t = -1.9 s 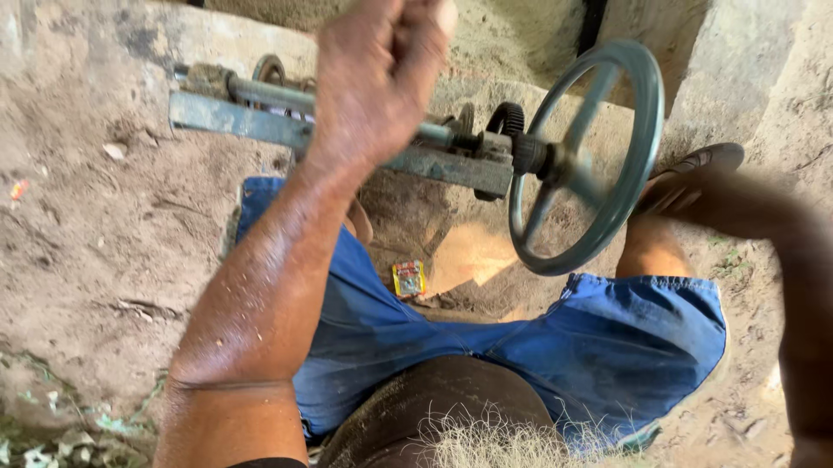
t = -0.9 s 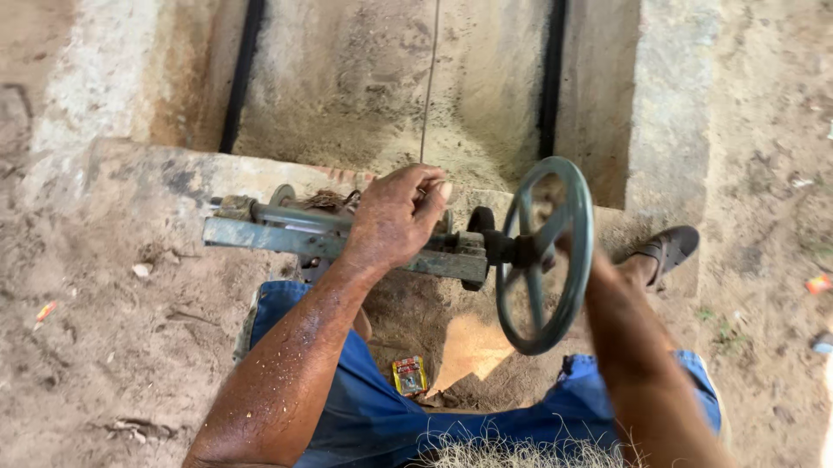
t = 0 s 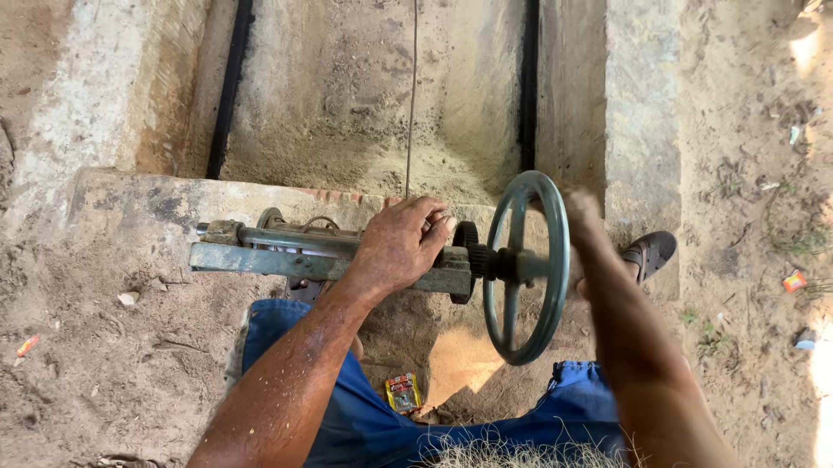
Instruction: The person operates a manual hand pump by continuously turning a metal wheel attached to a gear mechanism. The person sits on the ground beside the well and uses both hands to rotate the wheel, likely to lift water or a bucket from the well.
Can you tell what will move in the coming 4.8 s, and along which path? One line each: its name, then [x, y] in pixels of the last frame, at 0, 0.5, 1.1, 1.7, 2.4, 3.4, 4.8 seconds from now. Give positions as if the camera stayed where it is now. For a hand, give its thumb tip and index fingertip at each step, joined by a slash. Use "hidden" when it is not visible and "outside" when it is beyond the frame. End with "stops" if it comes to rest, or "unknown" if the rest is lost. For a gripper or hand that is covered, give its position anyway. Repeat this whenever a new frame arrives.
blue metal handwheel with crank handle: [526, 268] [526, 272] [528, 268] [535, 282] [530, 280] [522, 265] [525, 263]
left hand: [449, 230]/[442, 212] [460, 241]/[452, 227] [574, 297]/[541, 291] [511, 293]/[505, 287] [505, 350]/[492, 342] [506, 328]/[485, 306] [567, 236]/[535, 242]
right hand: [531, 204]/[531, 192] [575, 298]/[571, 288] [543, 293]/[537, 279] [541, 301]/[531, 292] [566, 247]/[586, 237] [532, 265]/[527, 273] [500, 348]/[503, 294]

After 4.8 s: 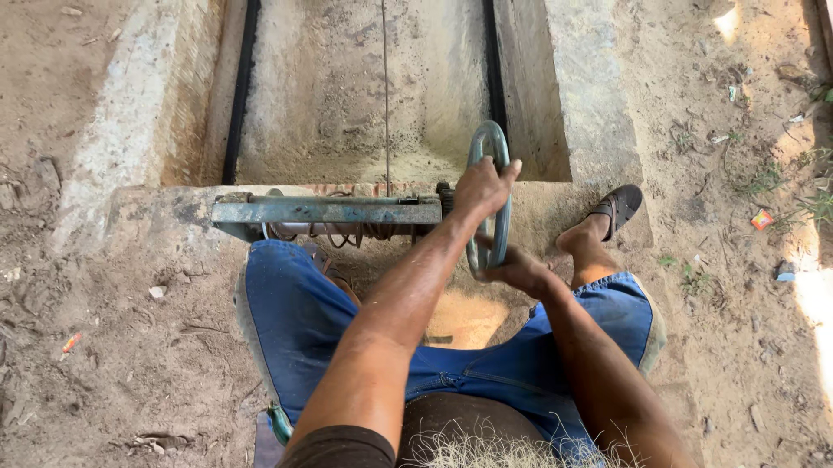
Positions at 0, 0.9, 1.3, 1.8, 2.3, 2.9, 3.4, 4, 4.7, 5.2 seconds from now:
left hand: [517, 167]/[496, 182] [473, 269]/[476, 253] [511, 164]/[497, 178] [513, 240]/[498, 242] [472, 254]/[475, 246] [508, 250]/[498, 256] [481, 209]/[477, 209] [519, 222]/[501, 230] [482, 273]/[484, 258] [505, 169]/[493, 173]
right hand: [479, 275]/[479, 235] [497, 190]/[501, 192] [495, 269]/[498, 249] [514, 162]/[524, 154] [493, 215]/[501, 219] [533, 191]/[536, 199] [493, 228]/[498, 234] [522, 175]/[534, 166] [496, 222]/[495, 229] [483, 267]/[488, 269]

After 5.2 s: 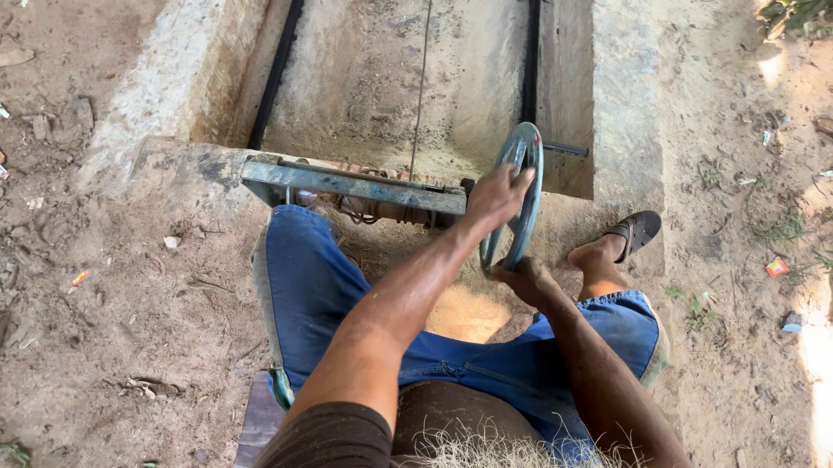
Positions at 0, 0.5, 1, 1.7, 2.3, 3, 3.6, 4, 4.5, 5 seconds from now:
left hand: [530, 176]/[516, 179] [532, 233]/[515, 227] [489, 269]/[487, 263] [531, 248]/[516, 252] [496, 279]/[497, 269] [546, 165]/[521, 169] [534, 237]/[515, 223] [523, 261]/[508, 251] [513, 278]/[501, 267] [509, 190]/[506, 193]
right hand: [491, 270]/[495, 273] [543, 245]/[540, 240] [521, 194]/[522, 202] [550, 199]/[546, 203] [513, 192]/[518, 189] [509, 239]/[504, 237] [557, 156]/[542, 164] [519, 152]/[526, 155] [514, 187]/[515, 194] [489, 238]/[492, 248]

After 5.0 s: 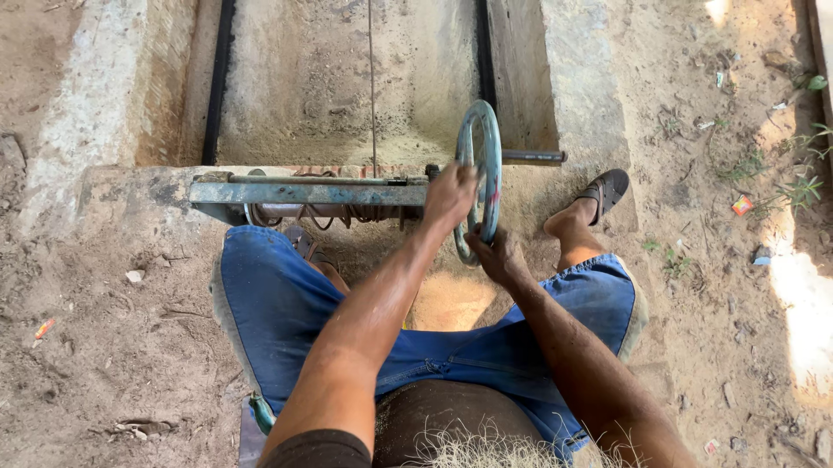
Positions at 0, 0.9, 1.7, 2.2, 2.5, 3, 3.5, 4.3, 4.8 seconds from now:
left hand: [475, 175]/[472, 177] [500, 220]/[487, 225] [461, 236]/[468, 228] [502, 135]/[478, 140] [501, 160]/[484, 165] [494, 242]/[476, 211] [461, 249]/[461, 252] [503, 179]/[480, 172] [491, 253]/[475, 242]
right hand: [462, 227]/[466, 236] [512, 200]/[515, 203] [481, 194]/[493, 205] [467, 266]/[479, 266] [490, 227]/[491, 224] [484, 128]/[485, 140] [473, 202]/[481, 213] [500, 230]/[500, 228] [484, 151]/[491, 157]

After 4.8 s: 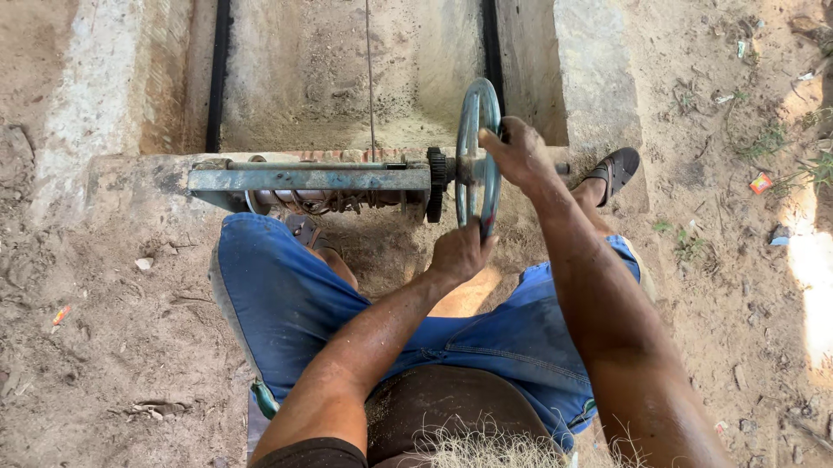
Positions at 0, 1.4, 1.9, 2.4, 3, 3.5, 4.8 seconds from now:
left hand: [497, 237]/[480, 227] [489, 241]/[478, 217] [473, 171]/[473, 172] [505, 171]/[489, 185] [474, 251]/[471, 245] [493, 130]/[478, 139] [478, 143]/[470, 145]
right hand: [488, 131]/[496, 138] [485, 123]/[482, 133] [476, 218]/[483, 216] [498, 212]/[492, 209] [480, 151]/[481, 165] [472, 228]/[478, 201] [471, 231]/[472, 233]

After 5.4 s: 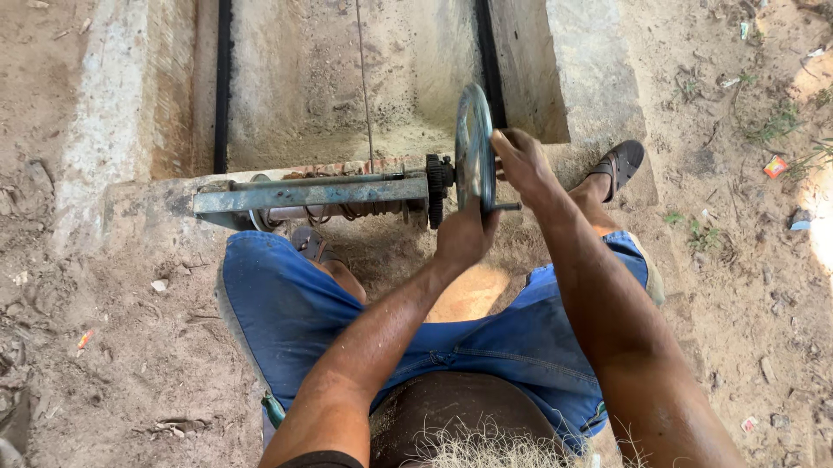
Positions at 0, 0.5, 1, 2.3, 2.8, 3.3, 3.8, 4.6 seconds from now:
left hand: [501, 211]/[484, 208] [471, 221]/[471, 215] [501, 163]/[487, 167] [489, 145]/[476, 151] [499, 190]/[479, 183] [492, 240]/[477, 232] [472, 218]/[472, 217] [500, 215]/[482, 213]
right hand: [496, 136]/[489, 144] [479, 190]/[484, 178] [482, 246]/[480, 237] [476, 235]/[485, 228] [511, 186]/[516, 189] [495, 169]/[509, 161] [488, 221]/[502, 205] [498, 135]/[490, 143]

